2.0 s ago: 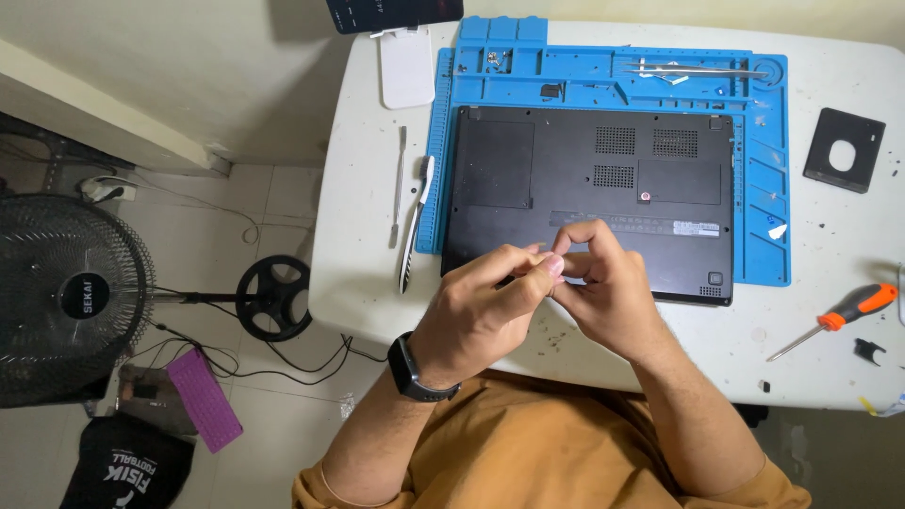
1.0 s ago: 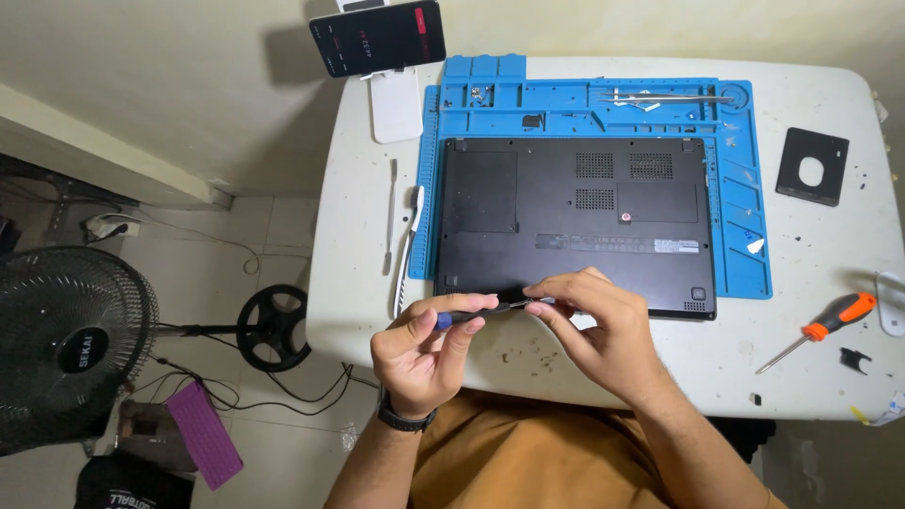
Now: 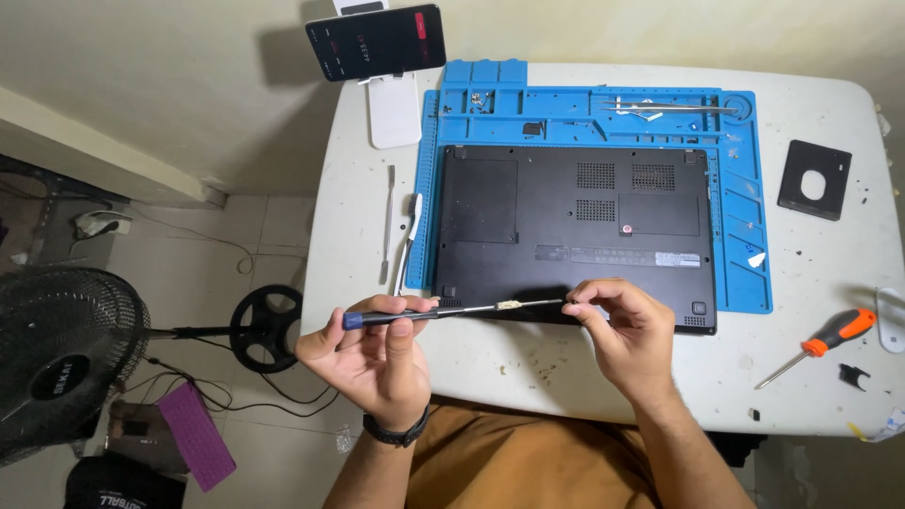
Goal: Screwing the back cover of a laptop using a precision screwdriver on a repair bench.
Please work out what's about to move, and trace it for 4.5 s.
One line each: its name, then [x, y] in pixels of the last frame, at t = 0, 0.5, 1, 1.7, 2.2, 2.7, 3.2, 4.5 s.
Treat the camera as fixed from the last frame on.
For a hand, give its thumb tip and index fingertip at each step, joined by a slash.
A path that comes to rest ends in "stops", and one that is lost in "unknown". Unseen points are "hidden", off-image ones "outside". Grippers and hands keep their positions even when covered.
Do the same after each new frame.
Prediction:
blue-capped precision screwdriver: [441, 312] [448, 308] [392, 298] [409, 285] [418, 281] [420, 283] [428, 282] [425, 289]
left hand: [404, 324]/[344, 323] [408, 317]/[352, 310] [398, 303]/[338, 279] [411, 290]/[389, 262] [422, 289]/[405, 258] [427, 291]/[417, 262] [433, 292]/[425, 275] [418, 299]/[424, 297]
right hand: [567, 304]/[578, 302] [560, 307]/[570, 305] [480, 300]/[454, 275] [465, 314]/[433, 275] [461, 296]/[436, 257] [439, 292]/[424, 254] [431, 296]/[434, 263] [427, 306]/[419, 265]

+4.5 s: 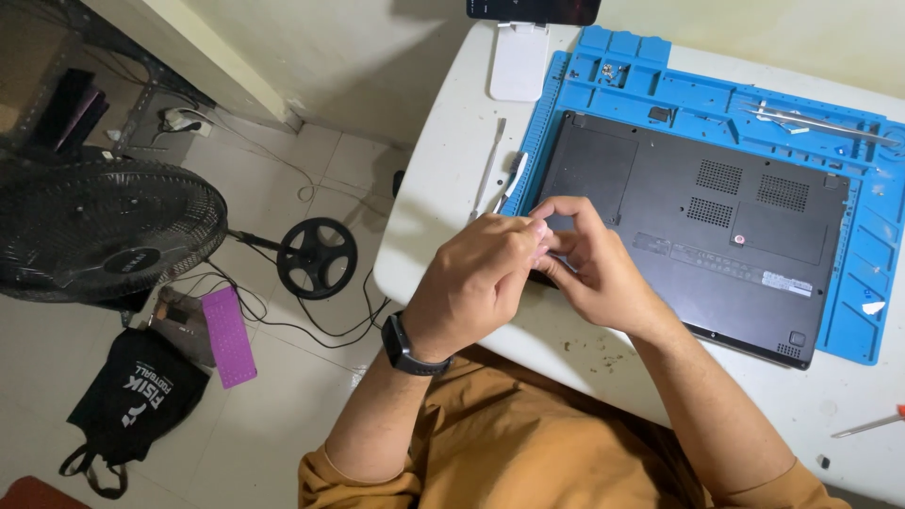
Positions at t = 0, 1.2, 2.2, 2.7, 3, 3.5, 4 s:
blue-capped precision screwdriver: [542, 240] [543, 238] [542, 239] [543, 209] [558, 162] [566, 157] [567, 158]
left hand: [542, 245]/[552, 244] [536, 249]/[550, 237] [541, 250]/[549, 232] [550, 214]/[544, 184] [564, 164]/[559, 136] [569, 161]/[569, 132] [565, 165]/[575, 147]
right hand: [528, 260]/[535, 217] [522, 258]/[559, 209] [532, 245]/[574, 247] [539, 223]/[582, 231] [552, 181]/[584, 178] [557, 184]/[585, 172] [539, 174]/[588, 171]

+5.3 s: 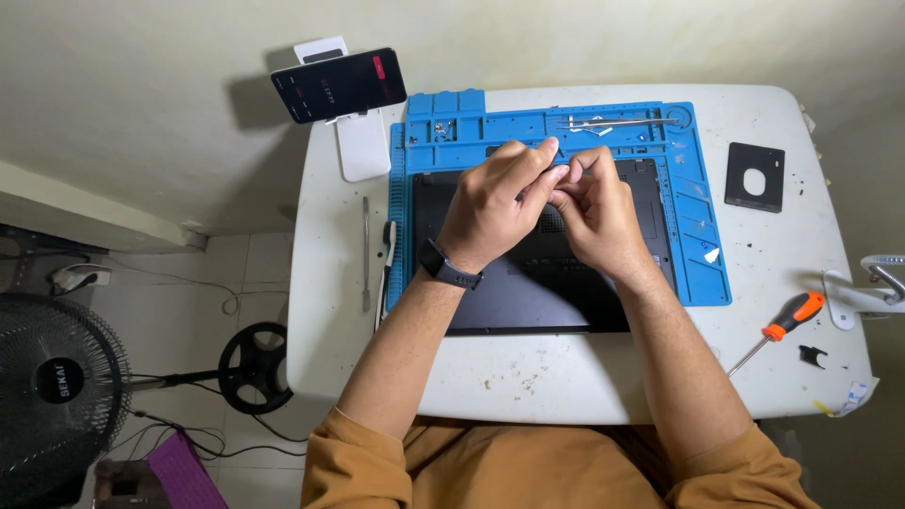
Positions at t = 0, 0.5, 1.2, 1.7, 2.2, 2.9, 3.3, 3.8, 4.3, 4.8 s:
blue-capped precision screwdriver: [556, 167] [562, 167] [569, 171] [558, 170] [533, 290] [491, 300] [489, 303] [499, 309] [495, 308] [612, 291]
left hand: [557, 167]/[559, 146] [561, 171]/[576, 144] [570, 178]/[575, 152] [569, 178]/[566, 145] [537, 290]/[540, 268] [495, 301]/[493, 283] [493, 309]/[494, 294] [503, 315]/[506, 302] [501, 313]/[500, 303] [622, 299]/[616, 283]
right hand: [550, 189]/[573, 181] [547, 190]/[579, 174] [556, 192]/[589, 185] [541, 189]/[579, 183] [531, 301]/[556, 294] [496, 305]/[519, 301] [492, 314]/[523, 301] [502, 309]/[520, 300] [498, 310]/[525, 320] [614, 302]/[635, 306]

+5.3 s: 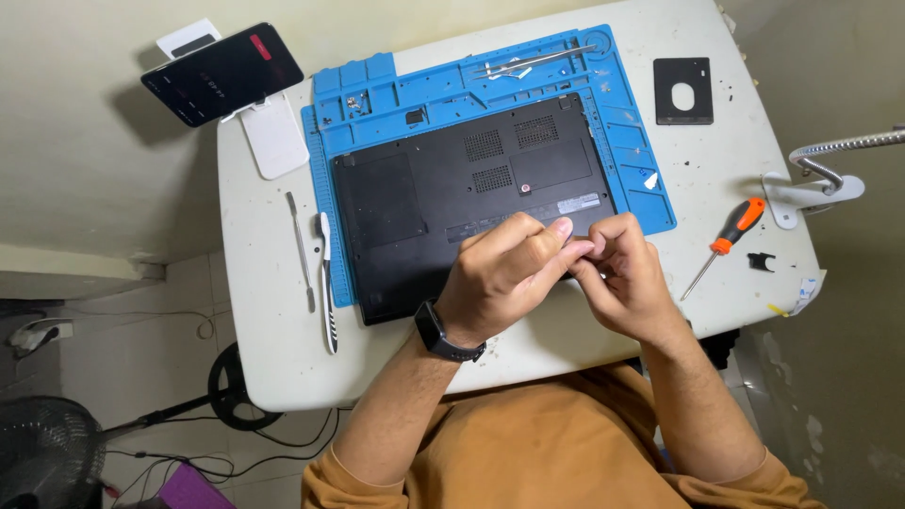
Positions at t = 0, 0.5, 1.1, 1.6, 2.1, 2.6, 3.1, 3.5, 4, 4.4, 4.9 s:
blue-capped precision screwdriver: [573, 242] [594, 256] [596, 251] [701, 212] [699, 220] [701, 228] [703, 224] [676, 147] [644, 133] [654, 135] [666, 140]
left hand: [577, 244]/[570, 230] [591, 257]/[604, 249] [595, 257]/[608, 245] [712, 220]/[718, 203] [706, 230]/[720, 212] [710, 226]/[716, 230] [714, 231]/[730, 223] [701, 153]/[706, 127] [667, 137]/[669, 110] [675, 139]/[689, 113] [679, 141]/[689, 126]
right hand: [581, 251]/[601, 255] [581, 255]/[608, 255] [581, 250]/[611, 274] [684, 223]/[705, 236] [675, 235]/[698, 241] [680, 227]/[714, 256] [688, 235]/[720, 283] [669, 159]/[702, 196] [632, 153]/[667, 171] [630, 159]/[671, 155] [645, 149]/[681, 179]

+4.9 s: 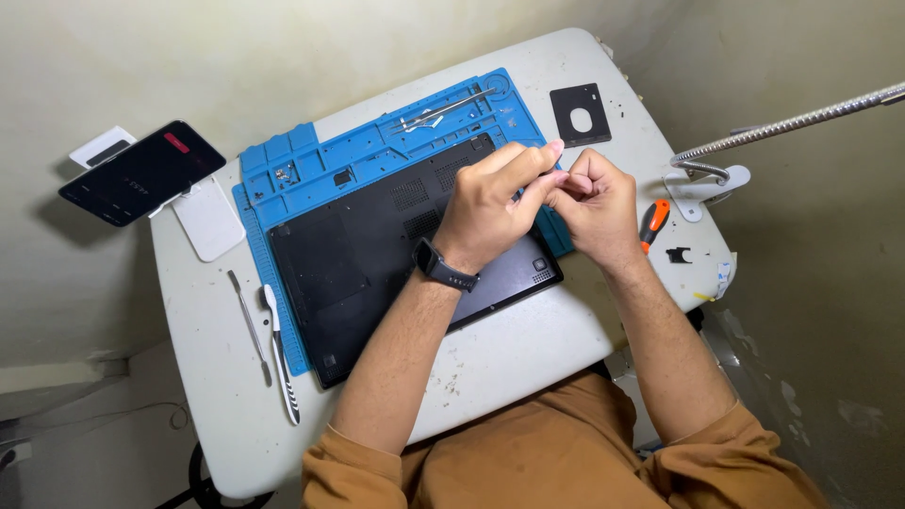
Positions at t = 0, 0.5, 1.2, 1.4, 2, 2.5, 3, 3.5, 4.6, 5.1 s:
blue-capped precision screwdriver: [556, 168] [508, 130] [404, 117] [409, 115] [406, 96] [421, 92] [420, 88] [364, 175] [401, 102] [411, 95]
left hand: [559, 172]/[561, 158] [525, 133]/[509, 103] [407, 94]/[390, 76] [412, 94]/[397, 73] [416, 89]/[397, 72] [420, 90]/[412, 70] [426, 91]/[413, 63] [373, 173]/[354, 158] [412, 94]/[392, 75] [412, 99]/[405, 72]
right hand: [547, 176]/[583, 197] [516, 158]/[542, 151] [404, 121]/[422, 98] [406, 121]/[423, 96] [412, 121]/[426, 98] [421, 113]/[446, 100] [420, 113]/[449, 108] [368, 199]/[392, 178] [410, 119]/[429, 106] [413, 121]/[439, 103]

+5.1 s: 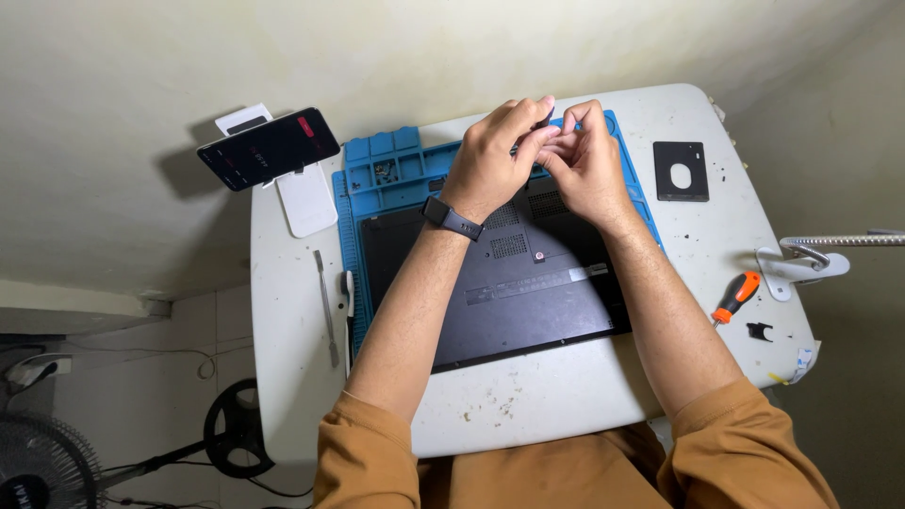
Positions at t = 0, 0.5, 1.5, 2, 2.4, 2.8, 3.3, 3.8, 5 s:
blue-capped precision screwdriver: [544, 124] [534, 136] [533, 136] [492, 204] [490, 204] [487, 206] [495, 208] [492, 203] [567, 207]
left hand: [545, 129]/[550, 104] [559, 137]/[544, 108] [545, 137]/[541, 114] [500, 200]/[495, 185] [497, 201]/[492, 186] [495, 207]/[493, 187] [504, 209]/[498, 193] [507, 203]/[498, 188] [575, 215]/[578, 198]
right hand: [536, 148]/[568, 136] [546, 147]/[561, 135] [521, 155]/[559, 151] [489, 222]/[522, 208] [484, 221]/[516, 207] [480, 224]/[516, 203] [494, 218]/[525, 210] [495, 216]/[527, 220] [555, 225]/[599, 213]

